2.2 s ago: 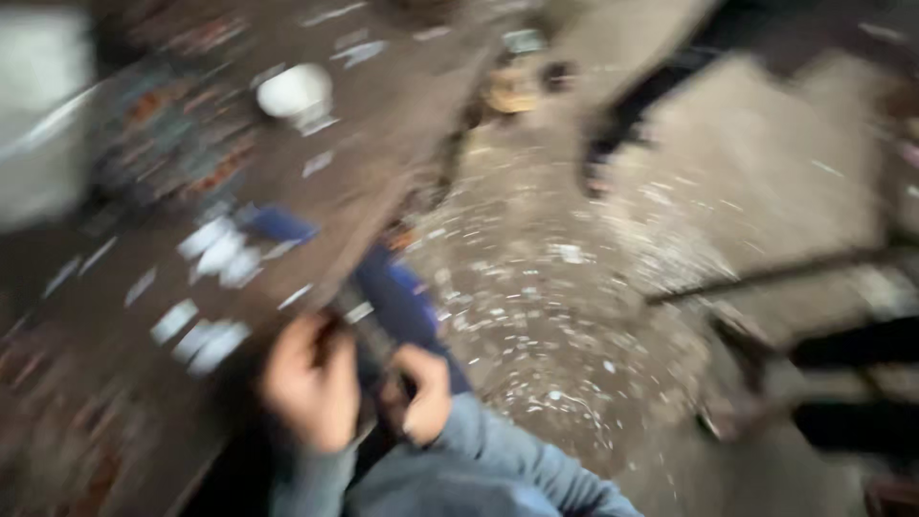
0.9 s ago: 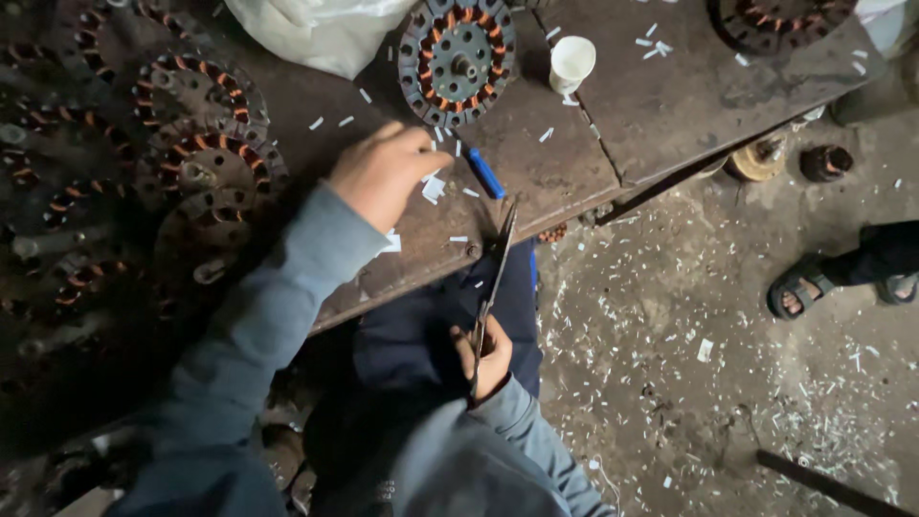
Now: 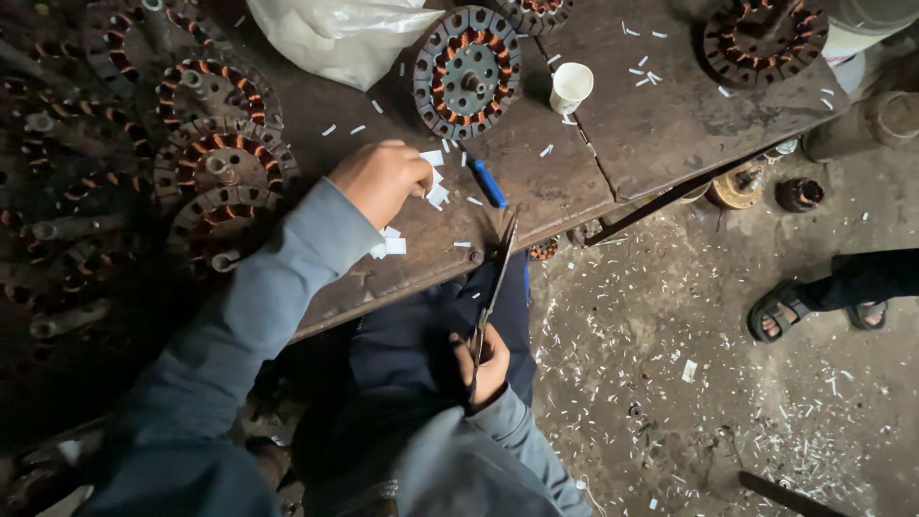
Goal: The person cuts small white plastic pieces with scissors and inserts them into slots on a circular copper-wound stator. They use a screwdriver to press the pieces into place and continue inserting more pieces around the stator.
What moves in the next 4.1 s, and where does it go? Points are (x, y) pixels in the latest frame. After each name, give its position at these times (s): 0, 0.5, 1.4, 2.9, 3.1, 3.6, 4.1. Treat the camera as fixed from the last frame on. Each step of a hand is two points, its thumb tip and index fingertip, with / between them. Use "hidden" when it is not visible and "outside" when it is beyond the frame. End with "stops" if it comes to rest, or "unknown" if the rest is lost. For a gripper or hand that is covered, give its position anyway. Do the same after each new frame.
large metal scissors: (485, 312) (488, 313) (490, 311) (439, 330) (443, 335) (450, 335) (450, 331)
small white plastic piece: (437, 195) (445, 193) hidden (425, 296) (433, 297) (449, 298) hidden
left hand: (416, 187)/(418, 188) (447, 200)/(462, 187) (441, 193)/(447, 186) (406, 308)/(404, 290) (413, 304)/(409, 291) (428, 307)/(435, 293) (429, 295)/(431, 284)
right hand: (450, 327)/(462, 334) (451, 327)/(463, 334) (452, 325)/(467, 336) (418, 374)/(433, 361) (440, 383)/(444, 372) (427, 375)/(432, 337) (434, 374)/(438, 350)

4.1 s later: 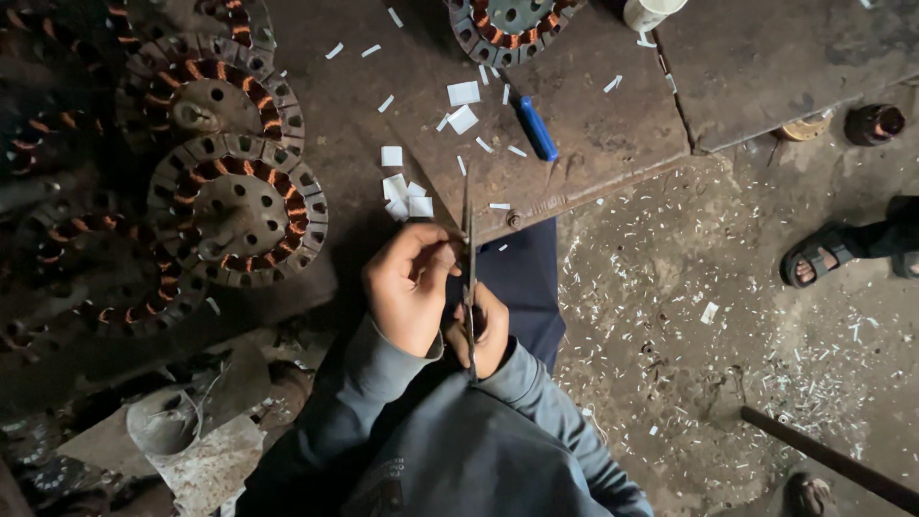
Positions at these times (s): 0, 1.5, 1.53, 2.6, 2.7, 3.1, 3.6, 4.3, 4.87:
large metal scissors: (470, 280) (477, 270) (476, 270) (486, 268) (485, 268) (487, 267) (488, 269) (480, 274) (493, 285)
small white plastic piece: (462, 119) (462, 119) (462, 119) (460, 118) (461, 118) (453, 121) (465, 170) (480, 236) hidden
left hand: (449, 248)/(452, 236) (414, 180)/(415, 178) (416, 179)/(414, 176) (474, 123)/(481, 100) (473, 126)/(483, 103) (471, 127)/(478, 103) (454, 122)/(453, 124) (455, 248)/(464, 232) (486, 254)/(492, 242)
right hand: (451, 323)/(456, 300) (438, 278)/(451, 284) (437, 277)/(450, 282) (436, 270)/(447, 270) (437, 271)/(448, 270) (437, 268)/(453, 272) (439, 274)/(450, 268) (446, 305)/(464, 289) (465, 319)/(474, 299)

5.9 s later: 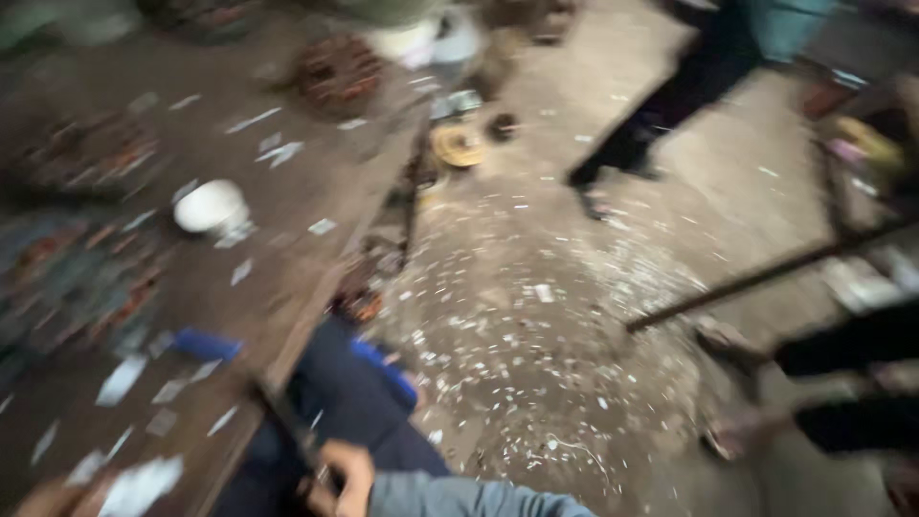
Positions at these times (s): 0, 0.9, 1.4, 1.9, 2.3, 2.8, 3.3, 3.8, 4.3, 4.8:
large metal scissors: (299, 438) (311, 440) (311, 441) (308, 440) (309, 444) (367, 428) (366, 337) (308, 193) (282, 199) (282, 199)
small white plastic piece: hidden (141, 373) (179, 387) (222, 403) (249, 434) (191, 464) (122, 500) (138, 456) (154, 412) hidden
right hand: (302, 478)/(296, 468) (281, 473)/(288, 462) (288, 471)/(296, 466) (290, 490)/(300, 461) (300, 499)/(303, 470) (363, 480)/(366, 469) (360, 387)/(370, 384) (335, 231)/(363, 219) (249, 363)/(232, 344) (184, 354)/(186, 340)

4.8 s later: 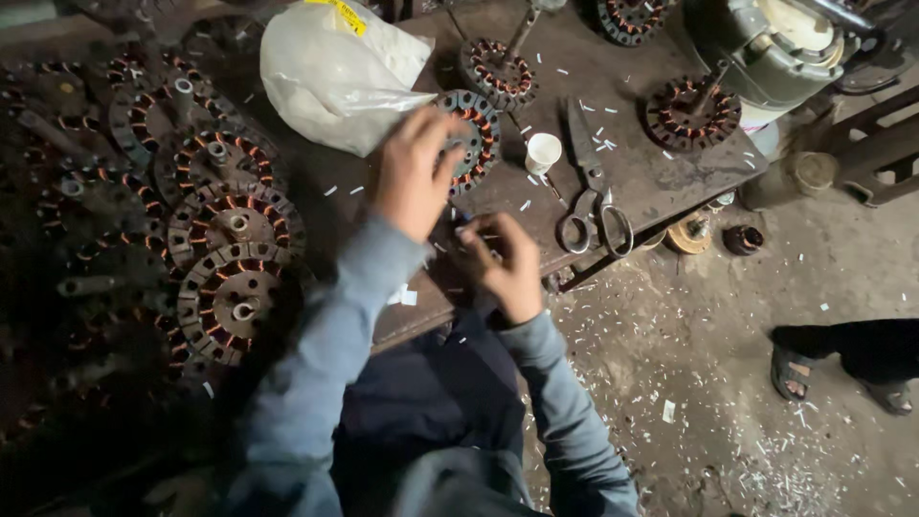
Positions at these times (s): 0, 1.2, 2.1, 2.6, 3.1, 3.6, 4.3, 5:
copper-wound stator with shaft: (459, 141) (454, 270) (451, 278) (457, 279) (447, 319) (453, 322) (449, 269) (443, 267)
left hand: (466, 153)/(467, 126) (446, 281)/(461, 242) (447, 285)/(452, 246) (453, 299)/(460, 253) (456, 327)/(442, 287) (455, 337)/(447, 296) (439, 254)/(430, 233) (441, 264)/(429, 240)
right hand: (468, 235)/(474, 227) (484, 285)/(484, 276) (481, 293)/(474, 275) (483, 310)/(473, 284) (463, 337)/(472, 283) (464, 333)/(481, 298) (420, 341)/(418, 307) (444, 363)/(435, 341)

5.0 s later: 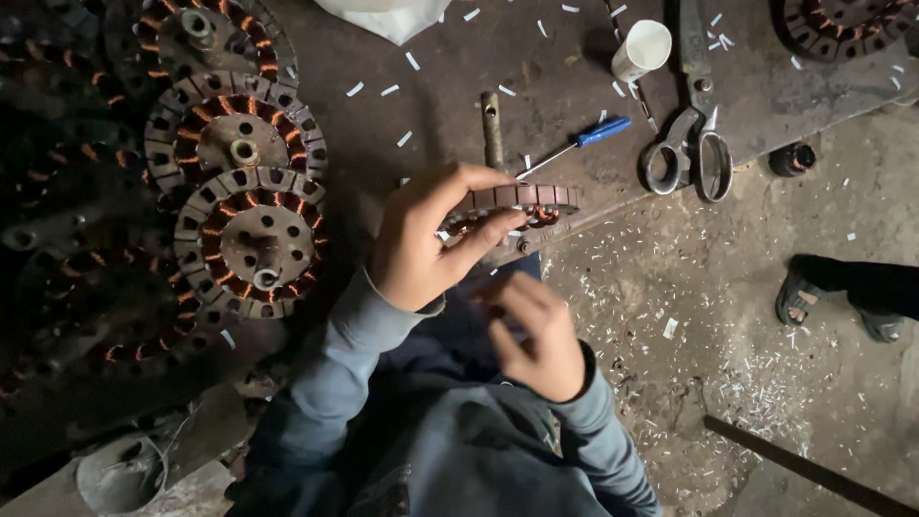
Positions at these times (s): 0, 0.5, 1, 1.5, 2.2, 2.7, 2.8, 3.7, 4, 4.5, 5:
copper-wound stator with shaft: (505, 205) (503, 205) (494, 209) (494, 208) (494, 207) (500, 214) (494, 209) (498, 209) (495, 210) (492, 209) (493, 220)
blue-handled screwdriver: (584, 139) (584, 139) (584, 139) (584, 139) (584, 139) (584, 139) (584, 139) (584, 139) (584, 153) (757, 287) (654, 266)
small white plastic piece: hidden hidden hidden hidden (518, 236) (539, 272) (589, 380) hidden hidden hidden hidden
left hand: (518, 215)/(504, 181) (516, 218)/(503, 181) (511, 236)/(504, 179) (507, 232)/(506, 180) (501, 230)/(502, 184) (505, 238)/(507, 189) (504, 234)/(503, 186) (498, 230)/(499, 185) (501, 232)/(504, 185) (521, 233)/(522, 189) (508, 244)/(516, 202)
right hand: (495, 317)/(487, 294) (486, 298)/(482, 270) (565, 262)/(571, 257) (556, 243)/(571, 241) (530, 246)/(547, 243) (553, 285)/(573, 288) (603, 367)/(622, 366) (634, 165)/(629, 125) (619, 171)/(622, 135) (793, 287)/(819, 259) (699, 285)/(731, 267)

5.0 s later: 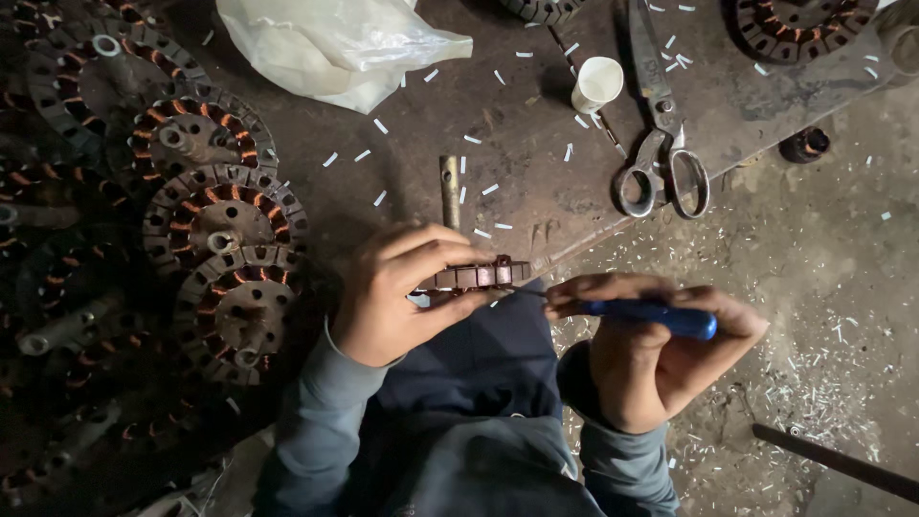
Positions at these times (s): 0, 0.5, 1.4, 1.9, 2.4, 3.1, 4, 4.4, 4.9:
blue-handled screwdriver: (610, 309) (579, 330) (572, 336) hidden hidden (486, 165) stops
left hand: (478, 295)/(478, 256) (475, 299)/(477, 253) (486, 304)/(480, 258) (503, 300)/(497, 259) (481, 281)/(458, 242) (482, 283)/(463, 243) (475, 284)/(474, 238) stops
right hand: (654, 324)/(686, 302) (607, 350)/(641, 325) (609, 356)/(631, 339) (508, 377)/(504, 352) (569, 208)/(566, 156) (632, 503)/outside (519, 291)/(519, 283) (516, 288)/(520, 278) (521, 289)/(520, 269)

